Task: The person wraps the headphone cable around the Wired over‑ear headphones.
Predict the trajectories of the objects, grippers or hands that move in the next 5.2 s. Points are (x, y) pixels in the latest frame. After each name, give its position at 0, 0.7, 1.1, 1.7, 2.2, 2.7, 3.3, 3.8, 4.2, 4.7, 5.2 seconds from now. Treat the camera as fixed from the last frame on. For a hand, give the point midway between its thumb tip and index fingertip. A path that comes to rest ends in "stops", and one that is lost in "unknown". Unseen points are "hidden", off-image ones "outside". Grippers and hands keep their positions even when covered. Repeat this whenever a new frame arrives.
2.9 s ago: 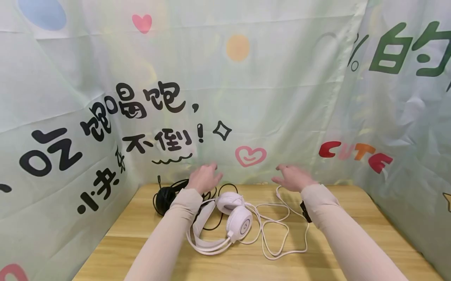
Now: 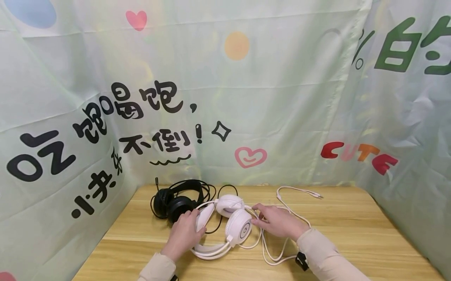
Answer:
left hand: (206, 223) (206, 224) (207, 226) (210, 227) (210, 227) (205, 225) (202, 232) (201, 239) (198, 236) (198, 232) (197, 227)
right hand: (255, 217) (255, 219) (257, 220) (260, 222) (260, 223) (260, 223) (260, 223) (261, 225) (264, 227) stops

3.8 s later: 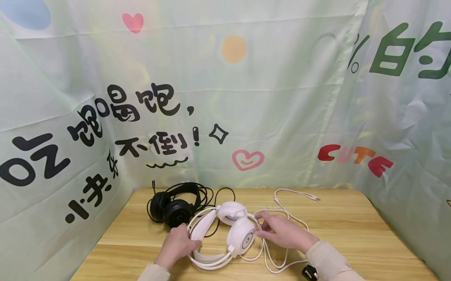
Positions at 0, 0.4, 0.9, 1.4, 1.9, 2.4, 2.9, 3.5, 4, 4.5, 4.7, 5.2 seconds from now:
white wired over-ear headphones: (224, 233) (224, 233) (224, 233) (224, 234) (224, 234) (224, 233) (223, 229) (222, 225) stops
left hand: (198, 242) (195, 240) (195, 236) (194, 230) (195, 228) (196, 222) (196, 222) (198, 217) (197, 213) (197, 209) (198, 211) (200, 212)
right hand: (258, 228) (262, 229) (262, 229) (262, 230) (261, 230) (260, 231) (261, 231) (261, 229) (262, 228) (262, 227) (263, 225) (266, 222)

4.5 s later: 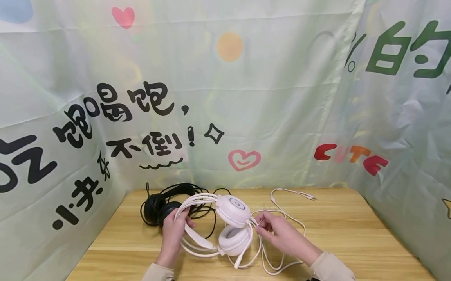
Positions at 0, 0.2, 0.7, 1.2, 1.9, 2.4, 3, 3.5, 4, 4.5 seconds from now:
white wired over-ear headphones: (217, 226) (218, 225) (220, 225) (221, 222) (213, 216) (211, 214) stops
left hand: (192, 212) (194, 213) (196, 214) (192, 217) (184, 212) stops
right hand: (260, 228) (260, 226) (264, 224) (265, 218) (268, 222) (273, 222) (274, 221) (273, 222) (272, 224) (271, 226)

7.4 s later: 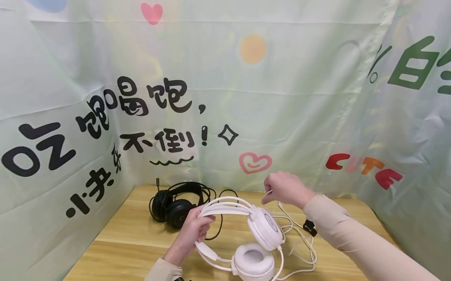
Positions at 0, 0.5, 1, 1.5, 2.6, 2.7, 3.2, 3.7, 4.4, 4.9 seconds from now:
white wired over-ear headphones: (243, 238) (243, 238) (243, 240) (244, 242) (238, 233) (237, 232) (227, 220) (223, 213) stops
left hand: (220, 218) (220, 219) (220, 223) (223, 225) (218, 217) (218, 217) (209, 209) (203, 205) stops
right hand: (272, 201) (270, 198) (271, 197) (262, 199) (237, 204) (237, 206) (235, 215) (230, 215) (227, 216) (223, 215)

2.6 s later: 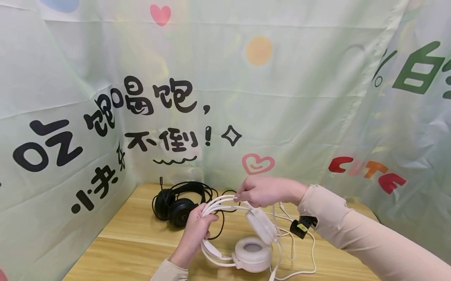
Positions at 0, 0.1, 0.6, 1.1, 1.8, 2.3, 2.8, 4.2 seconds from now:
white wired over-ear headphones: (240, 233) (240, 232) (230, 219) (226, 213) (225, 212) (224, 211) (224, 210) (226, 207)
left hand: (221, 217) (220, 216) (212, 208) (206, 204) (205, 203) stops
right hand: (240, 204) (240, 206) (238, 215) (233, 215) (230, 216) (226, 214) (225, 215) (222, 235)

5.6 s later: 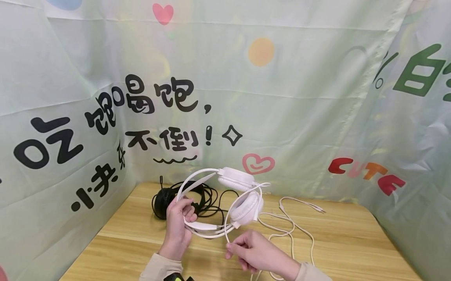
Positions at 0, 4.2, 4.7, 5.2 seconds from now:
white wired over-ear headphones: (223, 202) (240, 235) (238, 234) (237, 227)
left hand: (193, 201) (210, 214) (210, 212) (210, 208)

